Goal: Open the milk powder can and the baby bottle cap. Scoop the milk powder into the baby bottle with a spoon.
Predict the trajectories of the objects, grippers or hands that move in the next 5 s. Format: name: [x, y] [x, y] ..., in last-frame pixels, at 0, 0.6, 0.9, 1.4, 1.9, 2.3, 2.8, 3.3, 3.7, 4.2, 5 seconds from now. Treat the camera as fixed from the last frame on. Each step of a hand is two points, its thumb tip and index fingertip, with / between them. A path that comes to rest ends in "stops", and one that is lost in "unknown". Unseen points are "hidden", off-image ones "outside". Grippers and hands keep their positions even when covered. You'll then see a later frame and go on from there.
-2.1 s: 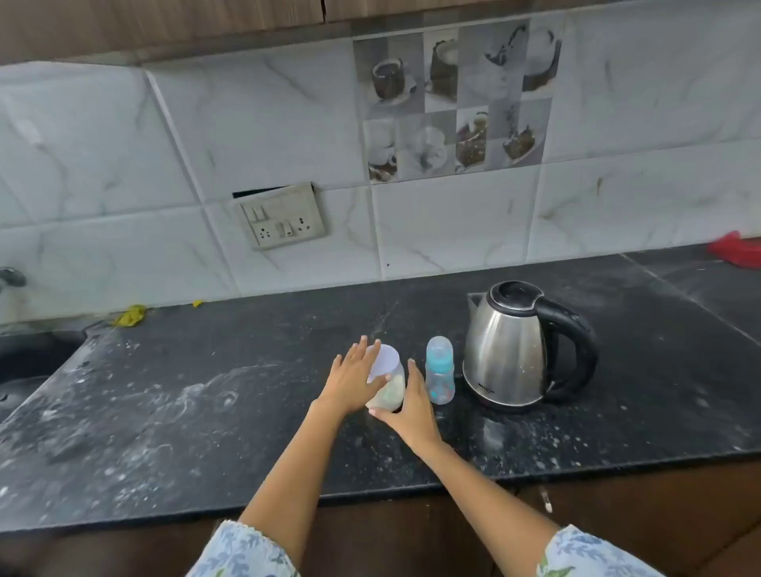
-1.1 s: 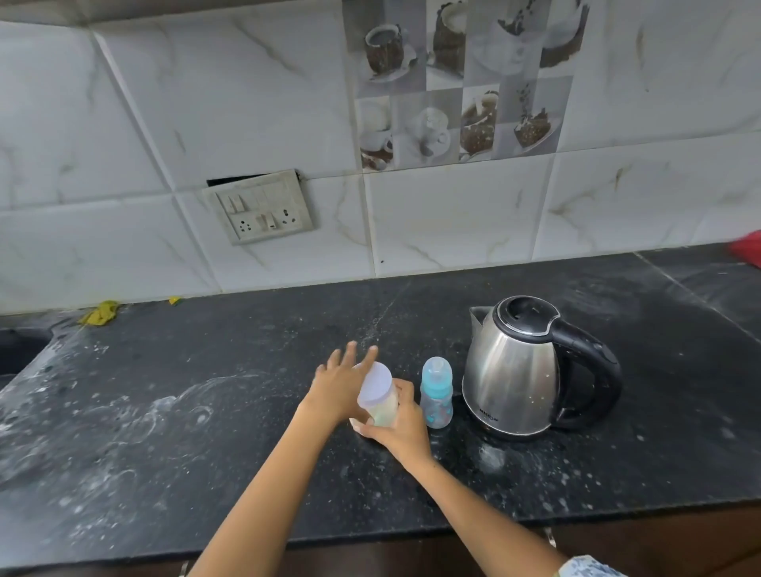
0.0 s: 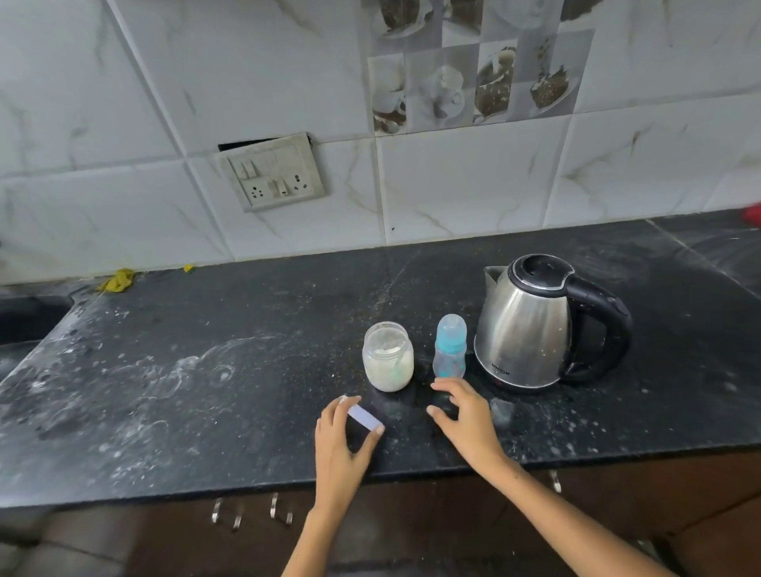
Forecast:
clear baby bottle: [448, 364] [448, 364] [452, 364] [455, 358] [457, 358] [458, 360] [459, 357] [445, 347] stops
blue baby bottle cap with clear dome: [451, 333] [451, 333] [453, 337] [448, 332] [450, 333] [451, 328] [451, 327] [442, 387] [447, 421] stops
left hand: [383, 426]/[362, 401] [440, 403]/[427, 364] [450, 357]/[460, 312] [459, 347]/[450, 309] [455, 349]/[458, 311] [469, 334]/[444, 317] [459, 345]/[452, 311] [450, 405]/[453, 369] [458, 430]/[450, 383] [428, 368]/[373, 337] [424, 366]/[399, 326]
right hand: [430, 410]/[431, 388] [447, 388]/[471, 360] [439, 371]/[454, 339] [437, 359]/[447, 342] [436, 359]/[447, 343] [437, 362]/[450, 348] [441, 363]/[450, 348] [459, 391]/[467, 364] [479, 393]/[477, 381] [429, 334]/[424, 322] [412, 356]/[410, 353]

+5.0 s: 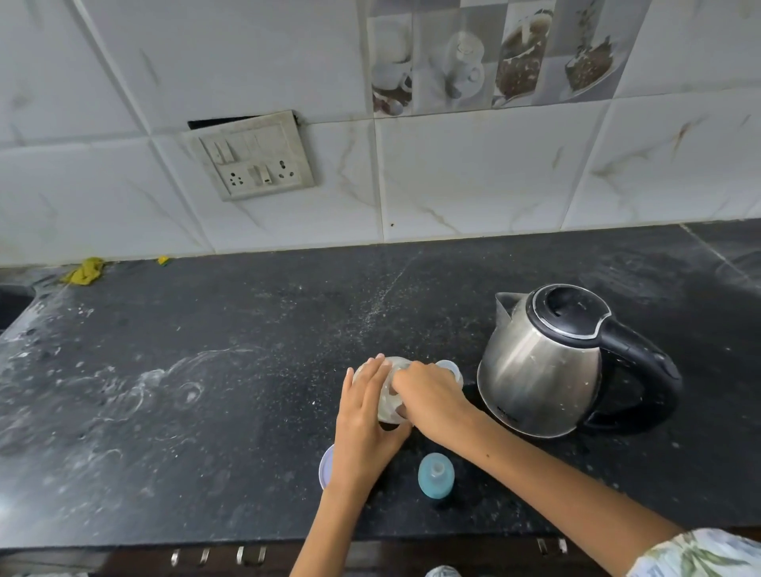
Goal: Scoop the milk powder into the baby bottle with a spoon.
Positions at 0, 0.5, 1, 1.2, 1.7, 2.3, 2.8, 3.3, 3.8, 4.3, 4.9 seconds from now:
clear jar of milk powder: [388, 395] [391, 395] [392, 395] [390, 396] [389, 386] [389, 386] [378, 394] [378, 398] [372, 397] stops
clear baby bottle: [449, 374] [449, 374] [449, 374] [449, 374] [449, 374] [449, 374] [449, 374] [449, 374] [447, 384] [447, 381] [456, 388]
small light-blue measuring spoon: hidden [388, 378] [400, 381] [405, 382] [418, 385] [411, 379] [396, 385] [423, 379] [480, 375] [475, 381] [468, 378]
left hand: [417, 412]/[389, 362] [411, 423]/[380, 361] [418, 423]/[394, 362] [415, 424]/[387, 363] [413, 415]/[378, 354] [412, 416]/[381, 354] [401, 419]/[370, 369] [399, 415]/[363, 371] [470, 399]/[427, 353] [458, 395]/[446, 357] [474, 402]/[456, 364]
right hand: [404, 397]/[401, 390] [420, 381]/[405, 379] [415, 400]/[408, 413] [405, 405]/[396, 399] [432, 392]/[429, 379] [433, 387]/[430, 376] [416, 390]/[416, 383] [445, 393]/[446, 383] [500, 396]/[504, 386] [495, 396]/[498, 385] [489, 395]/[482, 389]

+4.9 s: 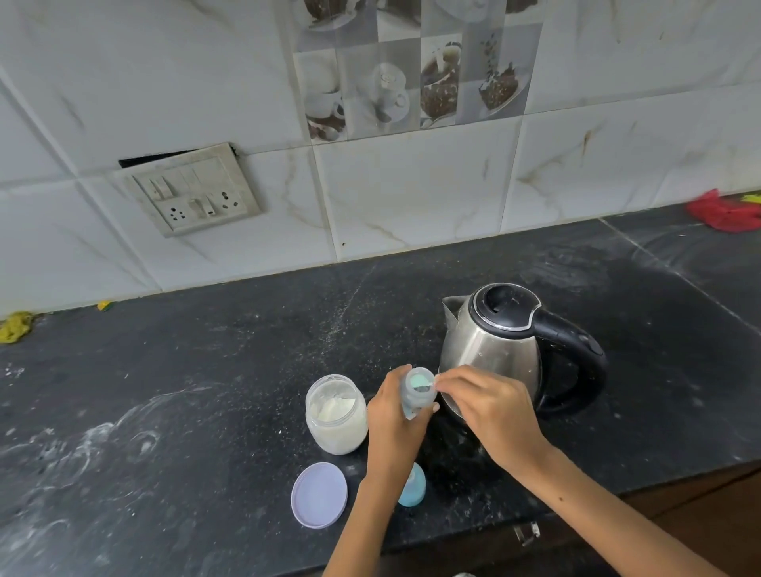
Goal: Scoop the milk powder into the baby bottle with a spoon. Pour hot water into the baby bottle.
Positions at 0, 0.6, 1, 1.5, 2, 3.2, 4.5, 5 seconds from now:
clear baby bottle: [416, 394] [419, 395] [419, 393] [415, 395] [410, 395] [410, 405] [407, 414] [408, 402]
small light-blue measuring spoon: [424, 382] [432, 390] [437, 380] [429, 385] [429, 384] [427, 386] [346, 404] [346, 404]
left hand: [435, 404]/[414, 371] [433, 406]/[416, 370] [437, 404]/[415, 366] [430, 406]/[411, 369] [426, 407]/[408, 367] [435, 417]/[411, 381] [420, 448]/[388, 398] [427, 410]/[386, 369]
right hand: [446, 395]/[438, 391] [451, 396]/[439, 390] [454, 378]/[454, 370] [458, 392]/[445, 395] [453, 388]/[445, 392] [451, 385]/[446, 378] [478, 398]/[480, 370] [553, 357]/[562, 318]

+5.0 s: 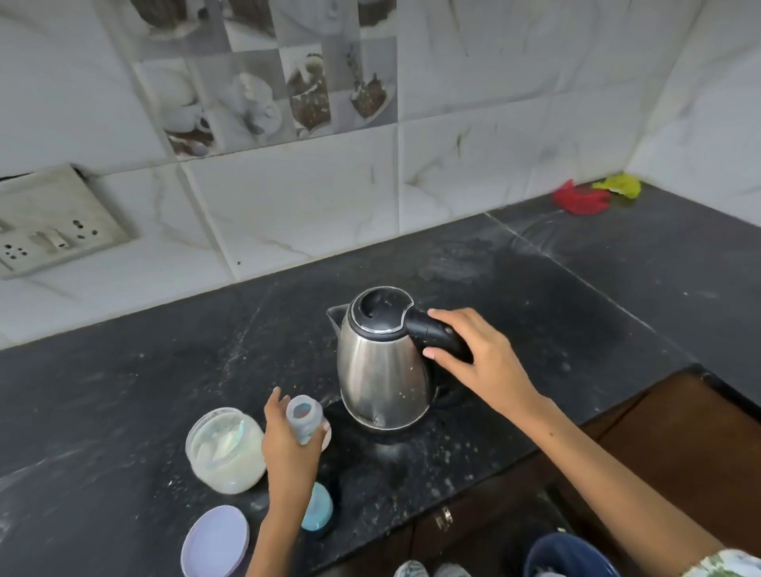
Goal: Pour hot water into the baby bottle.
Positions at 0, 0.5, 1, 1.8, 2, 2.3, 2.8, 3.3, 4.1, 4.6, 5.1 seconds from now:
clear baby bottle: [306, 421] [312, 416] [314, 413] [322, 409] stops
steel electric kettle with black handle: [386, 362] [391, 363] [407, 357] [399, 348] [396, 345] [392, 342] [388, 329] [388, 325] [383, 322] [379, 320] [373, 320]
left hand: [326, 425]/[280, 390] [335, 422]/[303, 401] [337, 426]/[310, 398] [338, 423]/[314, 389] stops
right hand: [428, 352]/[432, 314] [408, 328]/[408, 290] [370, 324]/[352, 293] [331, 337]/[313, 311] [322, 336]/[302, 310] [316, 337]/[294, 312] [306, 333]/[281, 310] [300, 333]/[274, 310] [291, 334]/[267, 310] [287, 334]/[261, 313] [281, 338]/[254, 316]

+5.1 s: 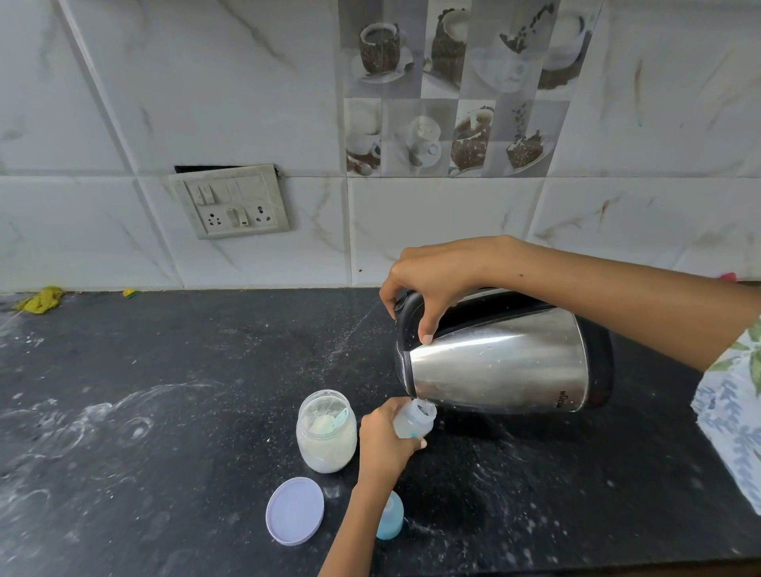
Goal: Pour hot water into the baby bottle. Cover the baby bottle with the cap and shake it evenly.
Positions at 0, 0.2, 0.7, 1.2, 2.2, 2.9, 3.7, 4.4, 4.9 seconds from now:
clear baby bottle: [413, 420] [413, 420] [413, 421] [410, 423] [400, 430] [399, 430] [400, 431] [393, 457] [389, 456]
blue baby bottle cap with clear dome: [390, 515] [390, 515] [390, 515] [390, 515] [390, 515] [390, 515] [424, 485] [416, 422] [414, 424]
steel electric kettle with black handle: [498, 355] [498, 355] [492, 355] [486, 360] [500, 390] [484, 397] stops
left hand: [427, 440]/[409, 400] [426, 440]/[408, 400] [426, 440]/[408, 402] [426, 441]/[407, 406] [413, 447]/[394, 413] [412, 450]/[393, 413] [415, 447]/[400, 413] [419, 468]/[397, 425] [422, 467]/[400, 419]
right hand: [419, 343]/[399, 317] [417, 342]/[396, 316] [415, 342]/[394, 318] [410, 344]/[391, 320] [540, 376]/[560, 349] [519, 408]/[538, 372] [415, 504]/[432, 475] [390, 438]/[422, 393] [399, 460]/[397, 394]

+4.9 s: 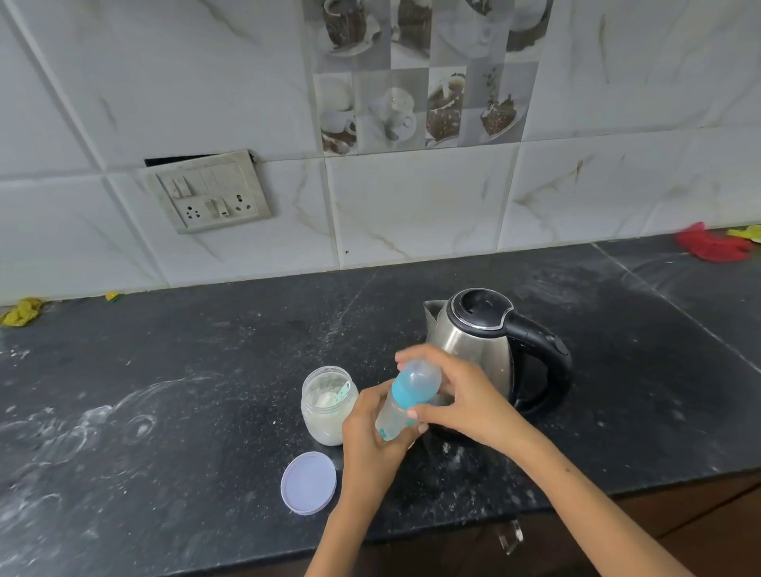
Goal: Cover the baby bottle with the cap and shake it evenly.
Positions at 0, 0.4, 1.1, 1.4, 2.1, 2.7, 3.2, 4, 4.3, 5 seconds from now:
clear baby bottle: [395, 418] [413, 428] [406, 414] [404, 413] [403, 413] [408, 419] [421, 403] [428, 397] [424, 390] [431, 387]
blue baby bottle cap with clear dome: [416, 383] [433, 383] [431, 369] [426, 367] [420, 366] [425, 371] [400, 355] [395, 353] [399, 343] [407, 338]
left hand: [427, 424]/[402, 383] [442, 435]/[417, 388] [440, 421]/[414, 380] [439, 416]/[411, 373] [437, 415]/[409, 371] [436, 417]/[411, 376] [432, 372]/[386, 323] [431, 363]/[379, 311] [430, 364]/[397, 329] [434, 357]/[401, 323]
right hand: [405, 419]/[397, 358] [431, 411]/[418, 365] [402, 393]/[428, 351] [414, 406]/[417, 337] [411, 404]/[416, 349] [399, 404]/[415, 355] [400, 410]/[414, 355] [401, 405]/[424, 352] [398, 397]/[425, 350] [406, 403]/[424, 323]

